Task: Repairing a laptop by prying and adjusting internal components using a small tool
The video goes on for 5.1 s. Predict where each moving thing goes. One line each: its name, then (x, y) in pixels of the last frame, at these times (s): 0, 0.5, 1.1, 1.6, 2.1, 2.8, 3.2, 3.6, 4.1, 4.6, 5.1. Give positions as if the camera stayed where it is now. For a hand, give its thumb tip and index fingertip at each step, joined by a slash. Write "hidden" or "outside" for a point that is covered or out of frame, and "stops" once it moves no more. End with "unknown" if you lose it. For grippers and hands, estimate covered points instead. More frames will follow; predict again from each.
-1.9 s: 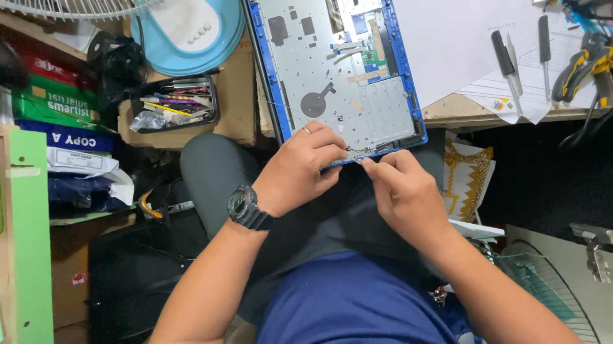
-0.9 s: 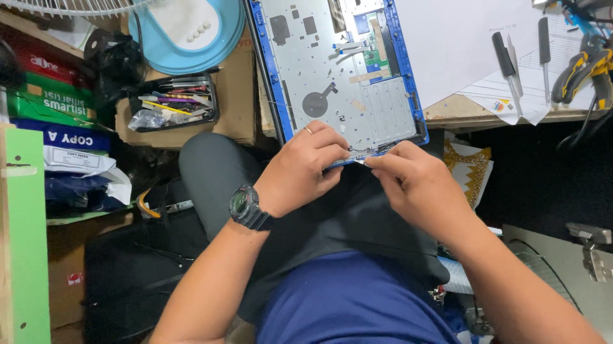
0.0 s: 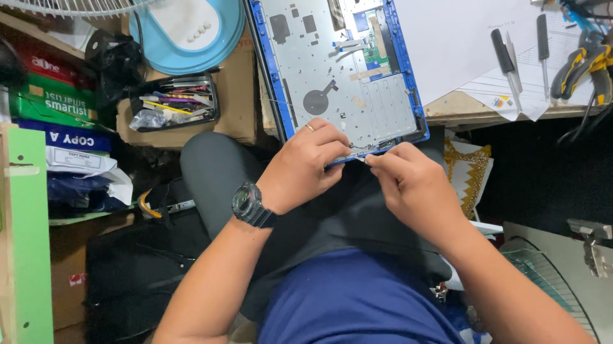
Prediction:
small metal pry tool: (362, 160) (361, 160) (359, 162) (364, 166) (370, 171) (355, 158) stops
left hand: (340, 162)/(343, 158) (340, 161)/(342, 158) (340, 158)/(342, 157) (340, 159)/(341, 157) (336, 163)/(343, 149) (338, 165)/(336, 154) (338, 166)/(336, 153) (335, 163)/(339, 149) (340, 155)/(332, 162) stops
right hand: (379, 166)/(367, 165) (373, 170)/(367, 166) (368, 177)/(365, 171) (367, 174)/(370, 167) (374, 175)/(367, 165) (374, 166)/(366, 162) (375, 161)/(368, 161) (377, 164)/(372, 167) (379, 165)/(372, 168) (377, 161)/(373, 167) (377, 158)/(373, 164)

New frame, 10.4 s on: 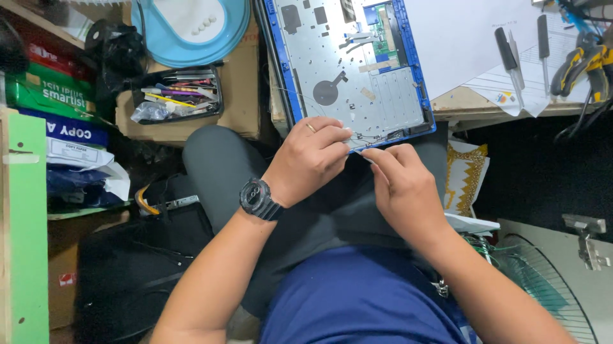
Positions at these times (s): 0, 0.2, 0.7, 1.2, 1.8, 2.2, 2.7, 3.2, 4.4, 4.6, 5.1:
small metal pry tool: (365, 157) (360, 152) (358, 152) (358, 152) (376, 151) (375, 145) (365, 140) (362, 143) (364, 142) (364, 142) hidden
left hand: (346, 145)/(340, 153) (347, 144)/(341, 152) (348, 145)/(341, 152) (348, 144)/(340, 151) (346, 145)/(340, 154) (341, 152)/(347, 138) stops
right hand: (379, 165)/(365, 152) (379, 164)/(364, 153) (379, 166)/(363, 161) (373, 171)/(361, 162) (385, 162)/(376, 154) (382, 142)/(387, 148) (379, 140)/(384, 148) (378, 137)/(382, 147) stops

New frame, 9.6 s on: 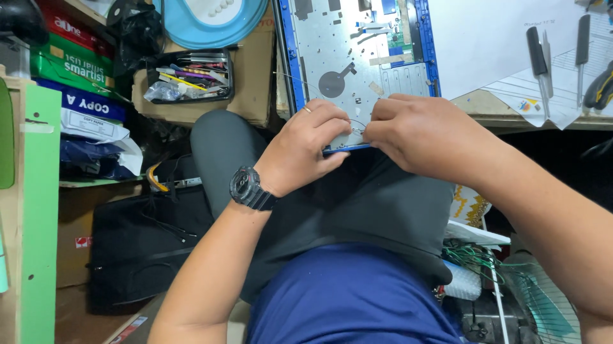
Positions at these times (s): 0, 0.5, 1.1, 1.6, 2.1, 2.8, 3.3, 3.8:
small metal pry tool: hidden hidden hidden hidden hidden (380, 137) (372, 143) (365, 142)
right hand: (377, 140)/(376, 142) (378, 138)/(380, 144) (375, 137)/(378, 143) (369, 131)/(366, 141) (368, 133)/(364, 136) (390, 139)/(385, 138) (390, 144)/(381, 147) (381, 139)/(381, 148)

